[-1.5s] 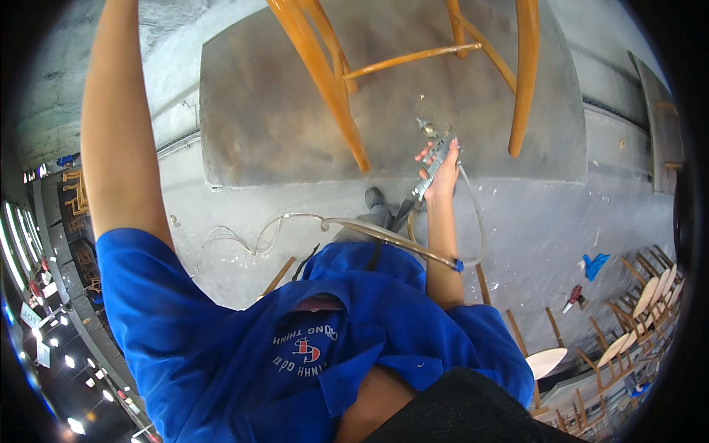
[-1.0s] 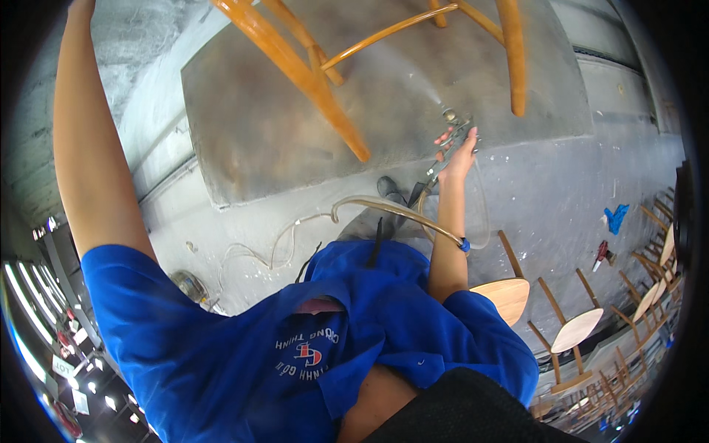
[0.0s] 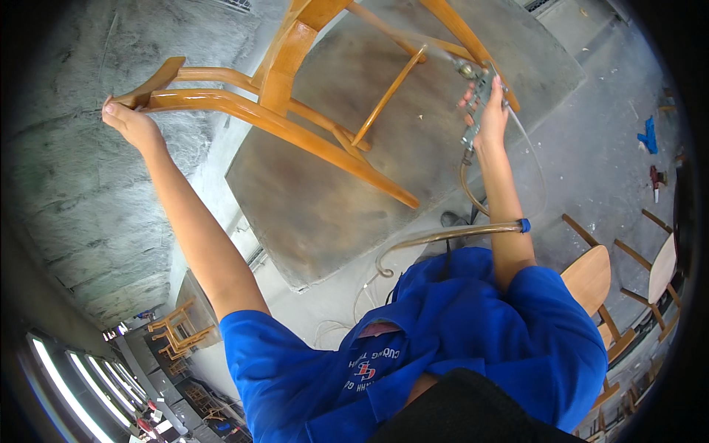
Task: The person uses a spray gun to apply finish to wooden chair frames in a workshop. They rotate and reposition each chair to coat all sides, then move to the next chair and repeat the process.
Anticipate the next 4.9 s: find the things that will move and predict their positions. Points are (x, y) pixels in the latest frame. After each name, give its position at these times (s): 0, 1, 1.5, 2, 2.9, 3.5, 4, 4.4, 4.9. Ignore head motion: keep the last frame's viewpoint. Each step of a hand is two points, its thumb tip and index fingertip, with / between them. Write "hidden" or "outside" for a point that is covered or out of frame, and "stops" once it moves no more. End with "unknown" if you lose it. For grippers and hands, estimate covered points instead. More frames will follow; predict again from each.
wooden chair frame: (299, 78) (289, 108) (292, 95) (371, 38) (354, 55) (357, 19) (364, 8) (360, 51) (362, 48)
metal spray gun: (479, 91) (414, 159) (571, 145) (671, 171) (544, 186) (542, 25) (540, 78) (545, 140) (436, 109)
translucent spray hose: (460, 233) (460, 336) (514, 317) (550, 320) (521, 287) (557, 202) (547, 215) (560, 249) (535, 203)
left hand: (108, 108)/(113, 94) (113, 126)/(116, 107) (145, 145)/(125, 129) (262, 116)/(230, 71) (231, 90)/(180, 82) (209, 44)/(151, 40) outside (343, 58)/(296, 59) (390, 114)/(358, 107)
right hand: (498, 77)/(474, 87) (422, 168)/(411, 173) (616, 157)/(553, 135) unknown

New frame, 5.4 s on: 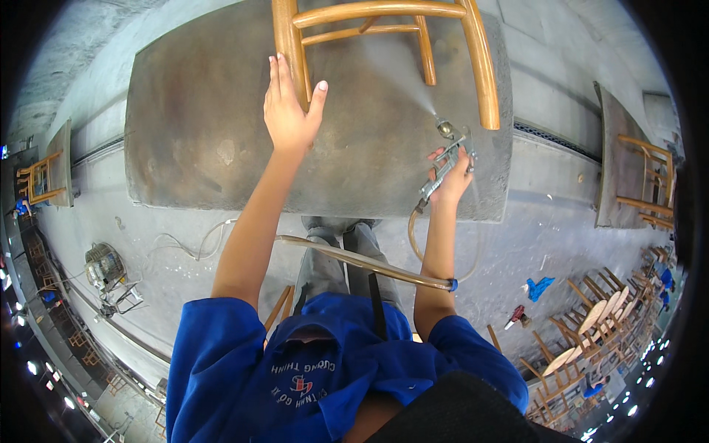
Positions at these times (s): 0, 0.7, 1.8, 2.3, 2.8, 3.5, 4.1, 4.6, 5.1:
wooden chair frame: (377, 22) (364, 28) (315, 43) (324, 35) (310, 10) (311, 19) (271, 19) (263, 20) (275, 16)
metal spray gun: (450, 153) (512, 217) (325, 86) (376, 171) (381, 65) (389, 95) (367, 226) (402, 308) (355, 349)
translucent spray hose: (371, 264) (392, 360) (292, 225) (321, 269) (332, 215) (326, 224) (433, 302) (265, 370) (278, 406)
left hand: (327, 84)/(279, 55) (304, 96)/(270, 77) (270, 138)/(244, 115) (260, 138)/(232, 116) (245, 145)/(221, 123) (236, 144)/(216, 122) (259, 164)/(244, 144) (286, 196)/(269, 175) (281, 195)/(277, 184)
right hand: (463, 149)/(455, 143) (524, 226)/(519, 202) (344, 80)/(326, 80) (389, 168)/(379, 167) (404, 64)/(375, 62) (408, 87)/(394, 82) (369, 226)/(363, 222) (394, 330)/(407, 283) (350, 370)/(355, 325)

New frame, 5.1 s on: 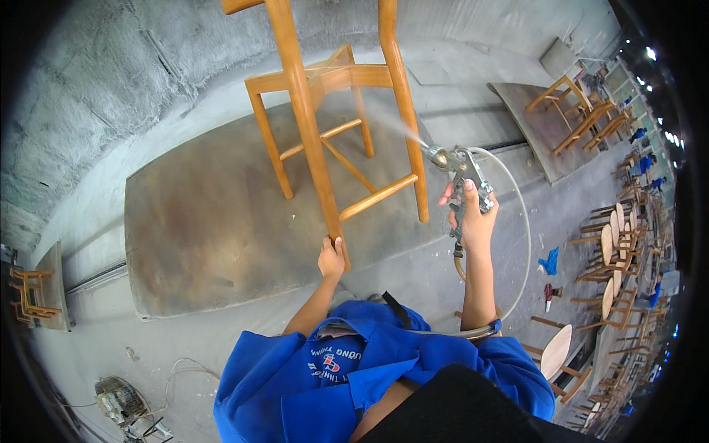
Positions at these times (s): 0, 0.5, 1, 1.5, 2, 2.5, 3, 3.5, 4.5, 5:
wooden chair frame: (332, 100) (343, 103) (336, 163) (336, 163) (336, 163) (336, 163) (336, 163) (336, 163) (349, 146) (308, 186)
metal spray gun: (463, 177) (479, 232) (606, 172) (511, 204) (479, 243) (431, 243) (417, 259) (444, 262) (425, 304) (396, 239)
translucent spray hose: (443, 334) (488, 359) (495, 370) (428, 349) (428, 345) (414, 351) (400, 349) (397, 348) (402, 369) (386, 356)
left hand: (339, 238)/(329, 237) (346, 237)/(337, 242) (354, 234)/(354, 236) (339, 348)/(341, 336) (362, 353)/(355, 347) (356, 359)/(340, 349) (337, 351)/(329, 341) (325, 323)/(324, 310) (275, 167)/(272, 137) (259, 160)/(231, 130)
right hand: (469, 176)/(455, 178) (511, 264)/(482, 209) (634, 171)/(598, 164) (540, 196)/(513, 191) (491, 230)/(479, 234) (446, 230)/(429, 229) (414, 253)/(410, 259) (450, 254)/(439, 263) (417, 308)/(410, 308) (401, 230)/(389, 242)

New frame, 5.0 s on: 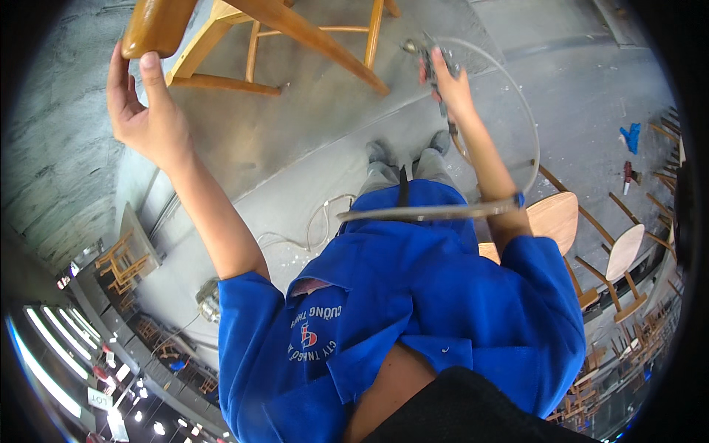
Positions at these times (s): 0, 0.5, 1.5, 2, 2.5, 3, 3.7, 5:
wooden chair frame: (260, 28) (247, 25) outside outside outside outside outside (195, 61)
metal spray gun: (430, 62) (370, 23) (575, 64) (539, 45) (487, 103) (369, 86) (356, 139) (387, 157)
translucent spray hose: (432, 213) (418, 116) (482, 200) (475, 212) (441, 197) (392, 203) (348, 222) (314, 225)
left hand: (151, 49)/(125, 45) (132, 77)/(129, 71) outside (381, 172)/(383, 179) (363, 207)/(366, 212) (323, 201)/(322, 196) (316, 216)/(312, 206) (213, 113)/(206, 94)
right hand: (434, 50)/(423, 67) outside/(360, 17) (612, 115)/(549, 56) (596, 65)/(518, 31) (510, 94)/(480, 98) (366, 82)/(367, 99) (373, 135)/(347, 146) (385, 158)/(380, 157)

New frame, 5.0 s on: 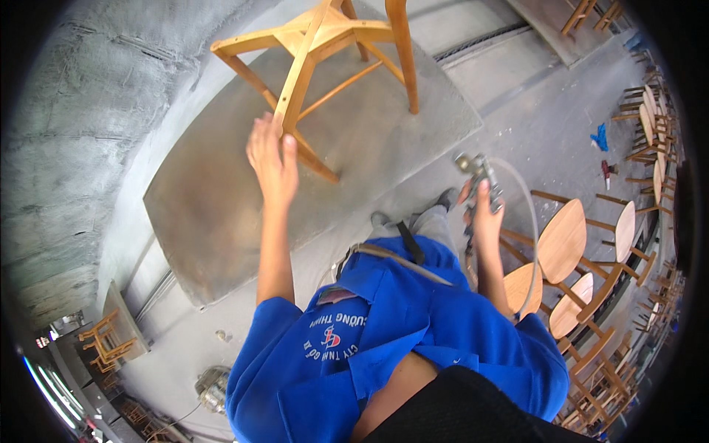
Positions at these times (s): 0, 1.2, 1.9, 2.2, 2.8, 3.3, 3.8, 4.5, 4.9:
wooden chair frame: (321, 55) (306, 50) (295, 53) (305, 47) (299, 52) (304, 83) (340, 43) (332, 68) (333, 81)
metal spray gun: (480, 179) (358, 128) (426, 166) (470, 117) (499, 75) (474, 191) (531, 172) (507, 186) (495, 201)
translucent spray hose: (410, 265) (356, 192) (412, 209) (453, 195) (460, 229) (466, 248) (481, 265) (467, 248) (461, 245)
left hand: (293, 138)/(280, 118) (286, 111)/(261, 97) (260, 133)/(253, 121) (245, 138)/(241, 126) (248, 134)/(238, 119) (347, 211)/(346, 189) (435, 36)/(419, 22) (295, 83)/(273, 80) (334, 133)/(293, 118)
right hand: (482, 179)/(468, 183) (382, 110)/(349, 126) (444, 151)/(420, 161) (496, 112)/(463, 116) (533, 78)/(485, 73) (491, 174)/(467, 192) (559, 173)/(519, 169) (531, 179)/(502, 183) (510, 186)/(489, 197)

